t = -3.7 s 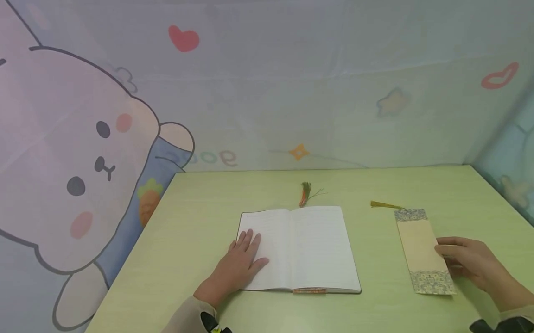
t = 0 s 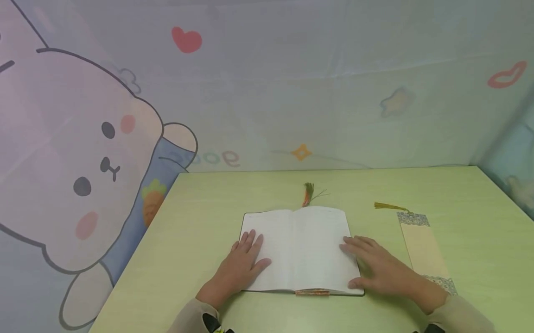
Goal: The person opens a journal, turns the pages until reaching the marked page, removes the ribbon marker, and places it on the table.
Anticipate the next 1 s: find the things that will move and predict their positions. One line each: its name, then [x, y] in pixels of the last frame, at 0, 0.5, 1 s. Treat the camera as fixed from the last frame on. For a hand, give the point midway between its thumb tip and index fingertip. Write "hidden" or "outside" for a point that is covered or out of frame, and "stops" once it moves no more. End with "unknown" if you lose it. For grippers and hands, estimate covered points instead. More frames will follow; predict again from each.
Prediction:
right hand: [338, 257] [333, 252] [332, 243]

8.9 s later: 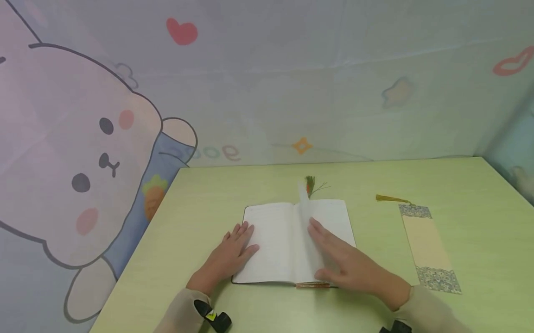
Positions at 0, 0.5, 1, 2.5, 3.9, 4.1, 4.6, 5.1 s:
right hand: [308, 245] [292, 254] [280, 264] [288, 267] [345, 249] [344, 250] [339, 245] [337, 236]

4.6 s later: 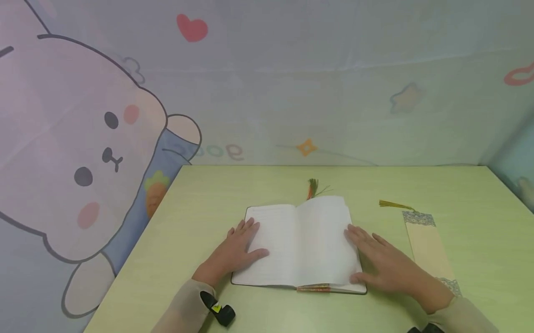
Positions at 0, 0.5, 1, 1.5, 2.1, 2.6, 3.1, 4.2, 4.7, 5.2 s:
right hand: [342, 249] [340, 240] [327, 239] [307, 250] [288, 263] [273, 269] [260, 281] [275, 279] [300, 257] [327, 233]

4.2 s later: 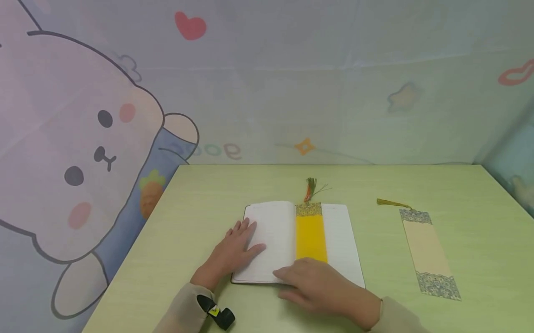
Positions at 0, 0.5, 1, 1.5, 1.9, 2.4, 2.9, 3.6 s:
right hand: [275, 278] [299, 256] [326, 232] [329, 228] [323, 228] [317, 230] [312, 230] [322, 224]

